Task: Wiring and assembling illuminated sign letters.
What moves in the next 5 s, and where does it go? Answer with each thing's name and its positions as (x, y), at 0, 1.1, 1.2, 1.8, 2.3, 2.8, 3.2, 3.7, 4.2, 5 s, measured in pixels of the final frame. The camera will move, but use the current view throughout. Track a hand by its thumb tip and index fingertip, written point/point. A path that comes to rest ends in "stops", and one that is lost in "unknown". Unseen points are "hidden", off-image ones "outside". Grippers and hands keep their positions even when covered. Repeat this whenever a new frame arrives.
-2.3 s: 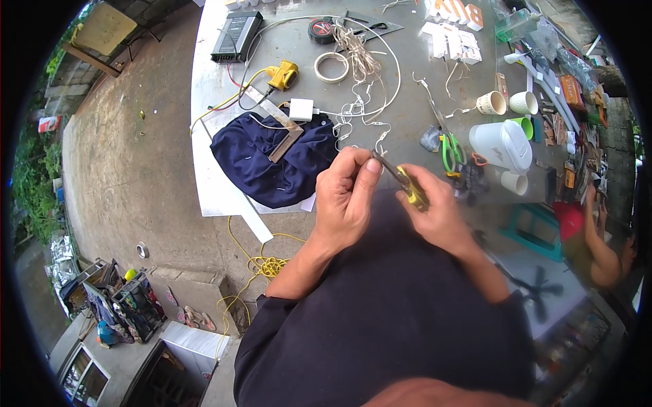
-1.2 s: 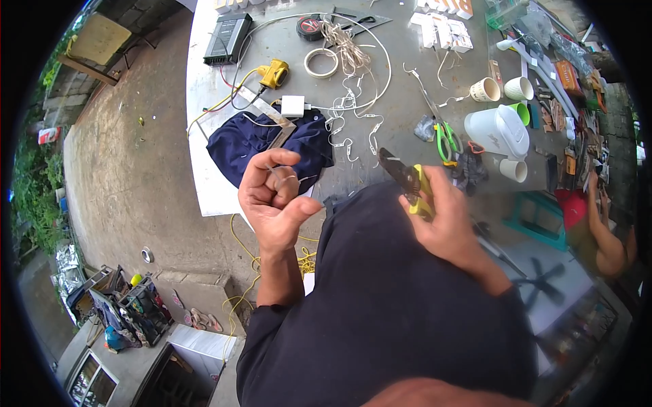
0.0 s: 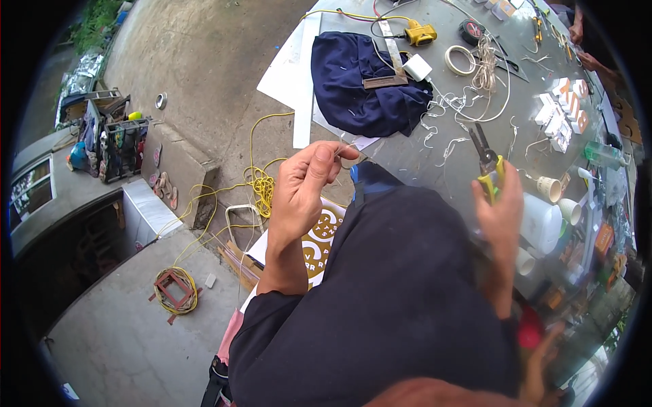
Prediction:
yellow-handled wire stripper: (490, 166) (504, 224) (505, 221) (493, 218) (494, 217) (498, 205) (496, 202) (491, 199) (491, 196) (482, 204)
thin white wire: (344, 163) (517, 189) (515, 188) (509, 187) (509, 189) (514, 183) (516, 177) (510, 171) (507, 168) (493, 174)
left hand: (333, 147)/(351, 152) (506, 190)/(508, 185) (503, 191)/(506, 186) (494, 187)/(498, 178) (496, 188)/(499, 178) (499, 186)/(503, 175) (502, 180)/(504, 170) (497, 173)/(500, 166) (496, 166)/(498, 165) (486, 169)/(484, 176)
right hand: (478, 182)/(502, 160) (485, 236)/(521, 211) (485, 237)/(521, 210) (479, 238)/(517, 202) (476, 232)/(513, 198) (477, 225)/(498, 198) (474, 224)/(491, 198) (468, 225)/(484, 198) (471, 220)/(486, 191) (462, 217)/(482, 199)

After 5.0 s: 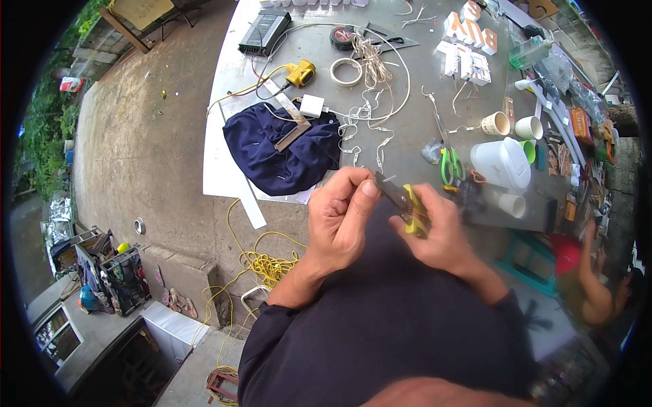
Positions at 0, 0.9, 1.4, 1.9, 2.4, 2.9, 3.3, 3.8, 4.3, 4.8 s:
yellow-handled wire stripper: (405, 202) (409, 199) (398, 200) (357, 214) (333, 232) (363, 189) (408, 168) stops
thin white wire: (382, 180) (321, 206) (358, 193) (309, 218) (289, 217) (256, 225) (319, 202) (421, 205) (474, 197) (469, 178)
left hand: (368, 182)/(376, 186) (366, 192)/(335, 148) (364, 184)/(362, 179) (328, 220)/(316, 199) (288, 219)/(290, 222) (255, 233)/(267, 225) (302, 206)/(317, 206) (412, 203)/(410, 204) (468, 202)/(463, 197) (461, 183)/(459, 180)
right hand: (394, 225)/(403, 198) (409, 217)/(423, 193) (409, 211)/(420, 196) (383, 218)/(377, 204) (360, 224)/(348, 218) (372, 208)/(369, 176) (403, 181)/(420, 156) (438, 200)/(442, 198) (480, 197)/(487, 190) (486, 196)/(493, 174)

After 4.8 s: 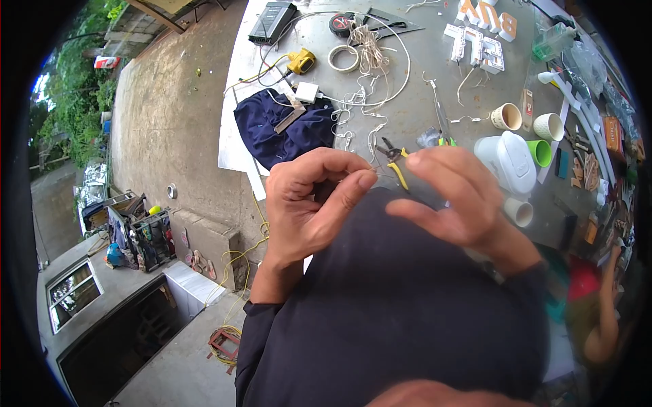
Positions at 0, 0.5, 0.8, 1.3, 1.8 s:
thin white wire: (379, 169) (386, 180) (371, 171) (381, 188) (378, 188)
left hand: (367, 174)/(364, 171) (372, 182)/(370, 175) (358, 178)/(354, 172) (370, 190)/(366, 184) (366, 189)/(363, 185)
right hand: (405, 191)/(406, 165) (402, 187)/(399, 175) (401, 187)/(397, 162) (390, 194)/(393, 179) (401, 194)/(391, 194)

